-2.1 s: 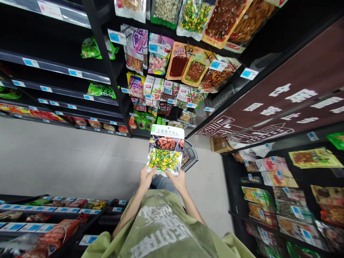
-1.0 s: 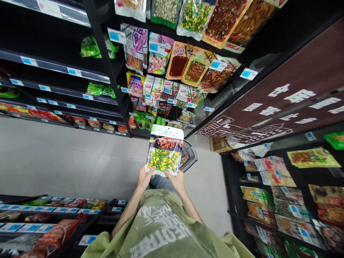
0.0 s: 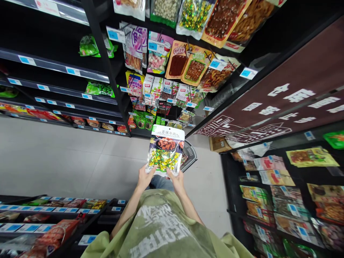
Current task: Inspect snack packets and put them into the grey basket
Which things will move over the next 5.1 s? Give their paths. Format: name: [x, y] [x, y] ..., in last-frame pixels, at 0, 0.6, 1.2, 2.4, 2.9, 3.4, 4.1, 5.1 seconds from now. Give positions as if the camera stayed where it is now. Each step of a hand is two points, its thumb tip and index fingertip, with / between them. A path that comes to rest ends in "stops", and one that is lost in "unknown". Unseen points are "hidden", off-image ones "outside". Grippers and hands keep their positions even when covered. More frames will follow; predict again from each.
white and green beef cube snack packet: [166, 150] [166, 150] [163, 155] [157, 150] [163, 148] [167, 152] stops
left hand: [156, 166]/[156, 166] [156, 167]/[155, 166] [158, 169]/[152, 161] [155, 168]/[154, 157] [161, 169]/[159, 161] unknown
right hand: [168, 170]/[168, 167] [168, 170]/[168, 168] [166, 169]/[167, 169] [157, 180]/[156, 169] [170, 168]/[169, 170] [176, 166]/[175, 166] [167, 171]/[171, 165] [166, 170]/[170, 164]

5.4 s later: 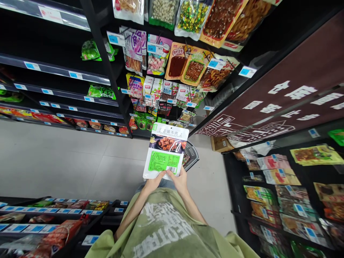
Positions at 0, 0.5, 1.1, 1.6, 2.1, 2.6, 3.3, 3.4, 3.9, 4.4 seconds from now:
left hand: [165, 172]/[165, 165] [165, 171]/[165, 163] [164, 171]/[166, 166] [165, 171]/[167, 165] [164, 170]/[167, 170] [164, 170]/[165, 174] [164, 171]/[166, 172] stops

